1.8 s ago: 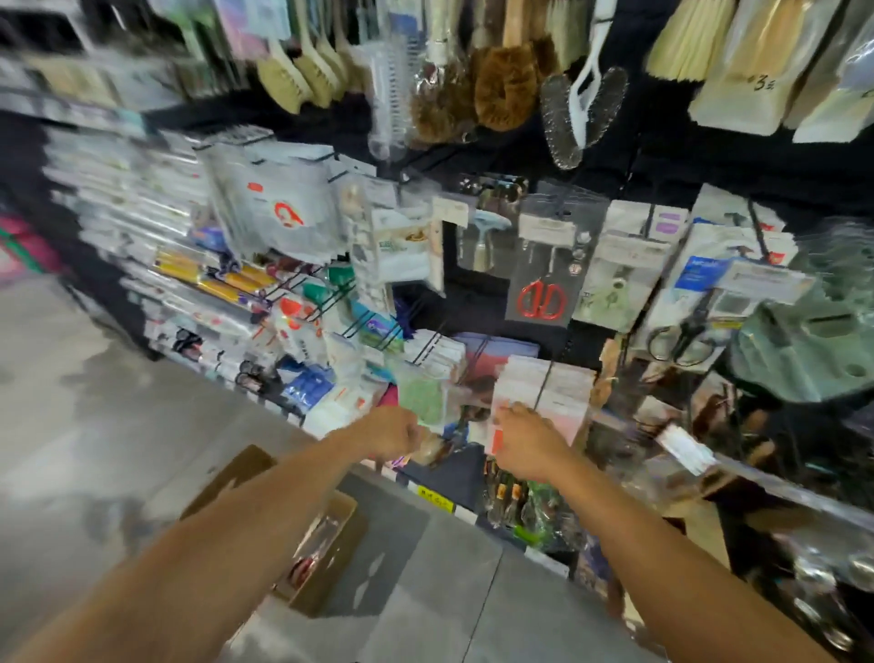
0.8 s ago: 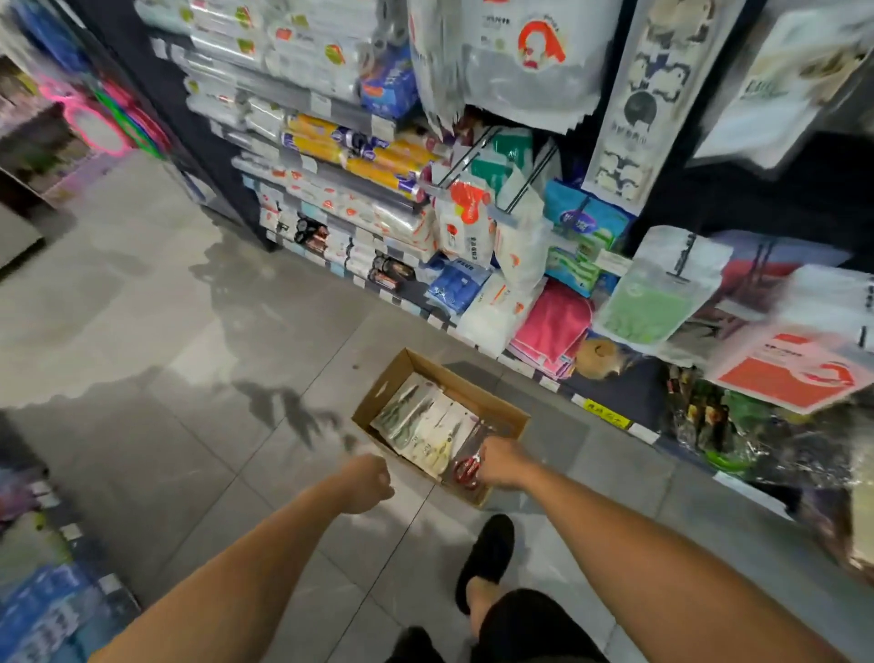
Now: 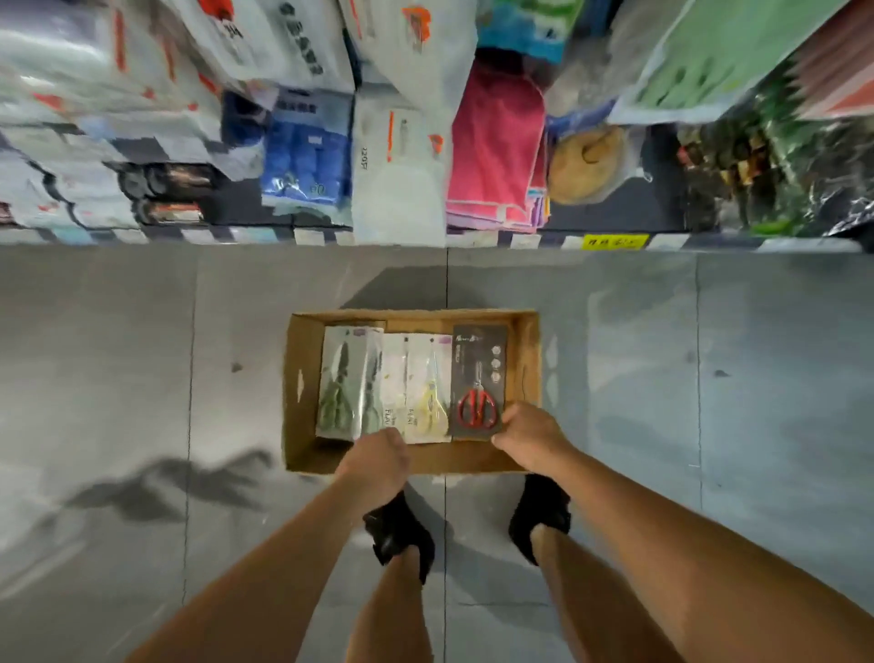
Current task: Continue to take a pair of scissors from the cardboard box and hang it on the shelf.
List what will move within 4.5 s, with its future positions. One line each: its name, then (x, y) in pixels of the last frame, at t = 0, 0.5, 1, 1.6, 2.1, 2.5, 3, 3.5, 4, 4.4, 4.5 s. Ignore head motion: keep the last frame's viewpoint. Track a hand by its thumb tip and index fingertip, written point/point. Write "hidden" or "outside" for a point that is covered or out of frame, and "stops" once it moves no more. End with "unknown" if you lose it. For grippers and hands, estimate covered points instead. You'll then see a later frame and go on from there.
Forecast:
red scissors in dark gray pack: (478, 381) (478, 379) (470, 374) (485, 387) outside hidden hidden hidden hidden hidden hidden
yellow scissors in white pack: (429, 388) (429, 385) (427, 383) (389, 388) (433, 271) hidden hidden hidden hidden hidden hidden
left hand: (399, 452)/(399, 449) (411, 409)/(399, 397) (414, 402)/(404, 394) (369, 408)/(377, 404) (286, 303)/(294, 408) unknown
right hand: (498, 440)/(502, 441) (466, 402)/(500, 392) (470, 396)/(492, 391) (478, 409)/(495, 406) outside unknown

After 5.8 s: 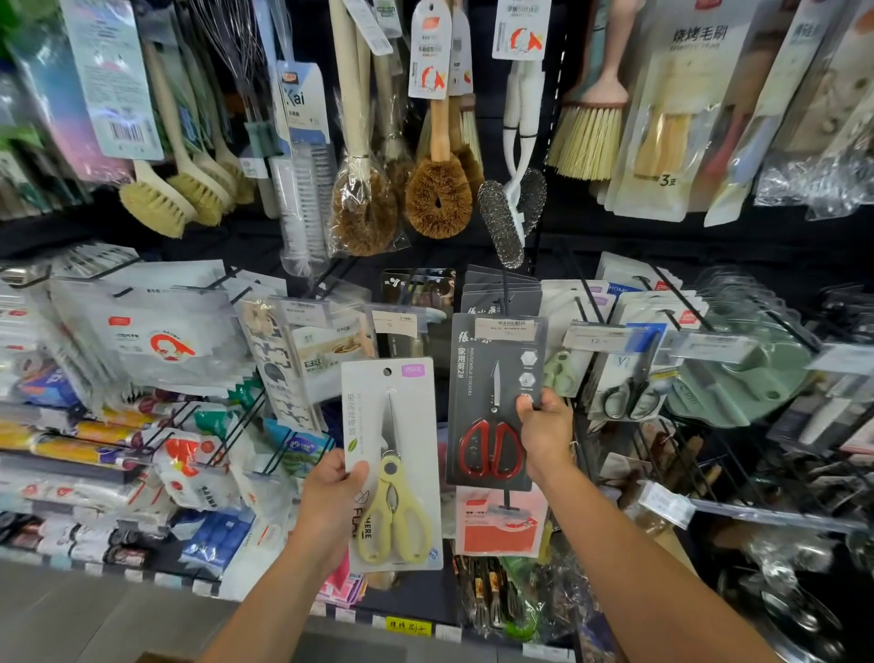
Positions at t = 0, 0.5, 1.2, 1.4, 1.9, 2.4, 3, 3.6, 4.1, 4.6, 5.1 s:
red scissors in dark gray pack: (494, 402) (493, 397) (501, 372) (504, 363) (492, 359) stops
yellow scissors in white pack: (392, 465) (389, 459) (398, 464) (408, 460) (515, 479) (580, 425) (591, 419) (587, 408) (577, 381) (570, 364) (565, 355)
left hand: (362, 469)/(371, 460) (358, 468)/(370, 454) (364, 466)/(378, 458) (372, 451)/(391, 453) (483, 468)/(497, 460) (538, 423)/(548, 417) (545, 416)/(562, 407) (542, 409)/(559, 403) (540, 380)/(549, 374) (544, 364)/(535, 373) (530, 455)/(525, 456)
right hand: (520, 398)/(515, 394) (518, 397)/(515, 398) (525, 364)/(520, 367) (527, 362)/(523, 373) (675, 422)/(675, 404) (712, 382)/(701, 313) (711, 377)/(702, 313) (705, 375)/(704, 317) (703, 375)/(702, 318) (710, 377)/(703, 316) (679, 405)/(665, 352)

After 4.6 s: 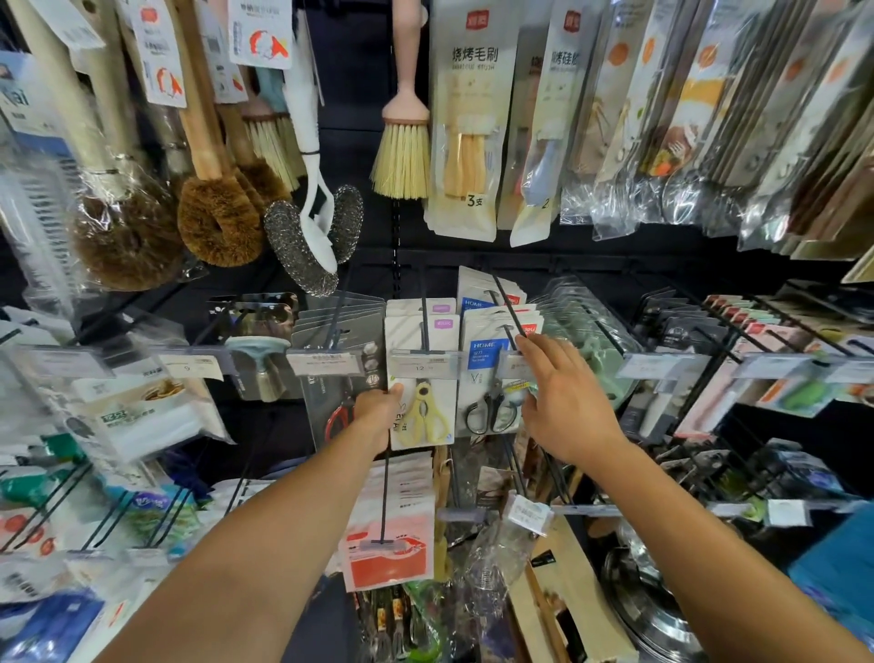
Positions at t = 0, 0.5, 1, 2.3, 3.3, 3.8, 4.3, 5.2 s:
yellow scissors in white pack: (423, 385) (419, 365) stops
left hand: (400, 388)/(396, 396) (375, 492)/(373, 493) outside outside outside outside outside outside
right hand: (531, 395)/(522, 335) (496, 430)/(481, 376) outside outside outside outside outside outside

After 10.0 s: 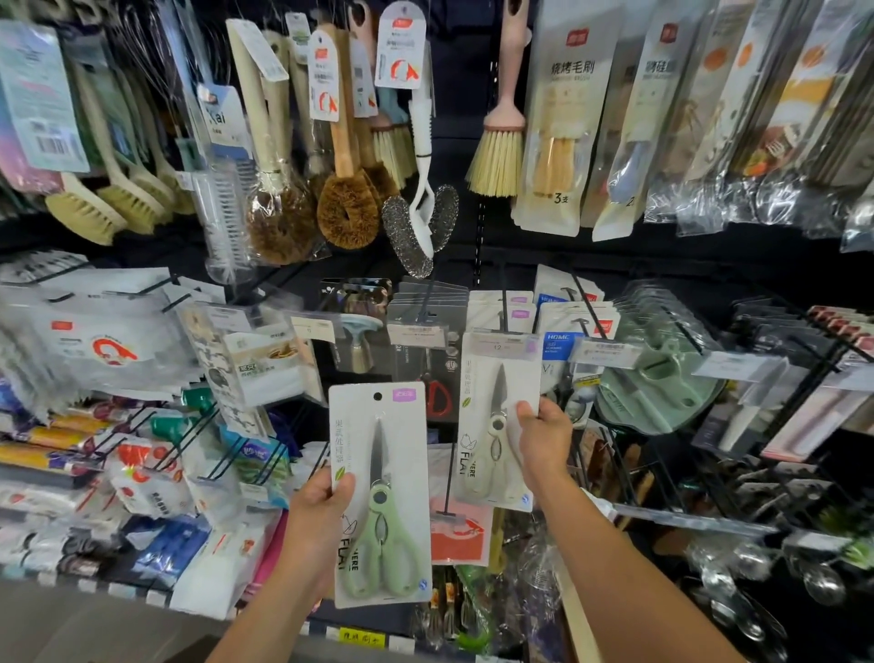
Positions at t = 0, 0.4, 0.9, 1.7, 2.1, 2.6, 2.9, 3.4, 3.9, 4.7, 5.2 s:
cream scissors in white pack: (497, 420) (499, 387) (491, 356) (491, 356) hidden hidden hidden hidden hidden hidden hidden
green scissors in white pack: (381, 492) (383, 492) (431, 489) (478, 447) (480, 451) (490, 432) (494, 420) (490, 414) (493, 393) (508, 372) (508, 372)
clear price tag holder: (501, 346) (501, 346) (501, 346) (498, 345) (500, 340) (501, 326) (501, 325) (502, 326) (501, 346) (492, 346) (492, 346)
left hand: (349, 478)/(365, 460) (353, 473)/(371, 464) (406, 473)/(420, 465) (452, 430)/(458, 423) (456, 432)/(465, 425) (462, 414)/(473, 404) (467, 401)/(479, 397) (465, 398)/(473, 391) (474, 381)/(479, 380) (457, 439)/(457, 443) outside
right hand: (522, 405)/(514, 400) (519, 369)/(512, 366) (574, 390)/(567, 385) (524, 351)/(527, 358) (529, 339)/(544, 328) (530, 303)/(525, 329) (530, 301)/(525, 329) (530, 305)/(527, 334) (531, 358)/(527, 351) (509, 475)/(503, 467) outside

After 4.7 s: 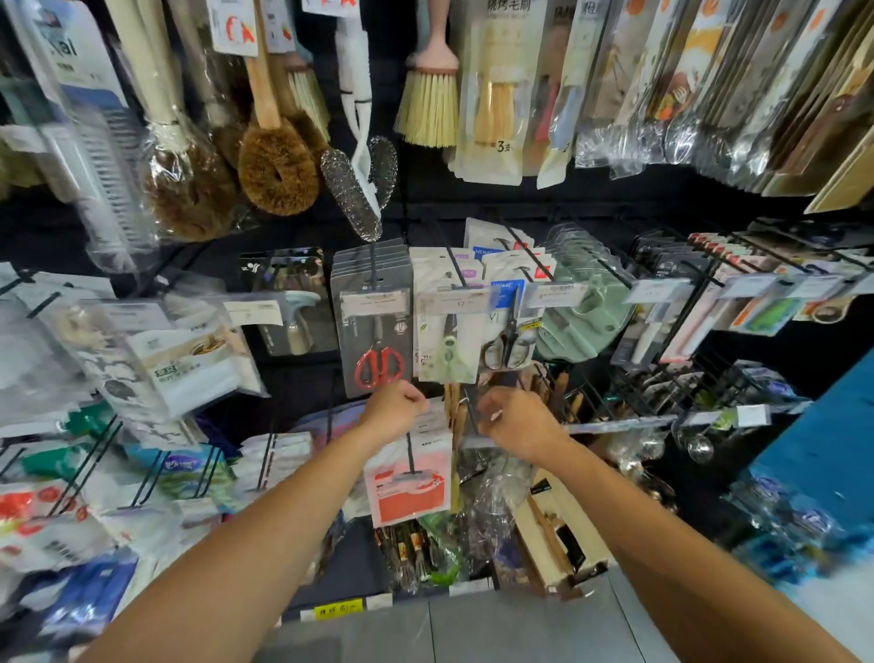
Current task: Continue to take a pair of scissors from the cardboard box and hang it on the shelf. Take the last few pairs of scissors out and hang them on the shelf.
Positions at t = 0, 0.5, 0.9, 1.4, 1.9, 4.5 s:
left hand: (427, 400)/(428, 404) outside outside outside outside outside
right hand: (487, 423)/(479, 416) (438, 656)/(438, 626) outside outside outside outside

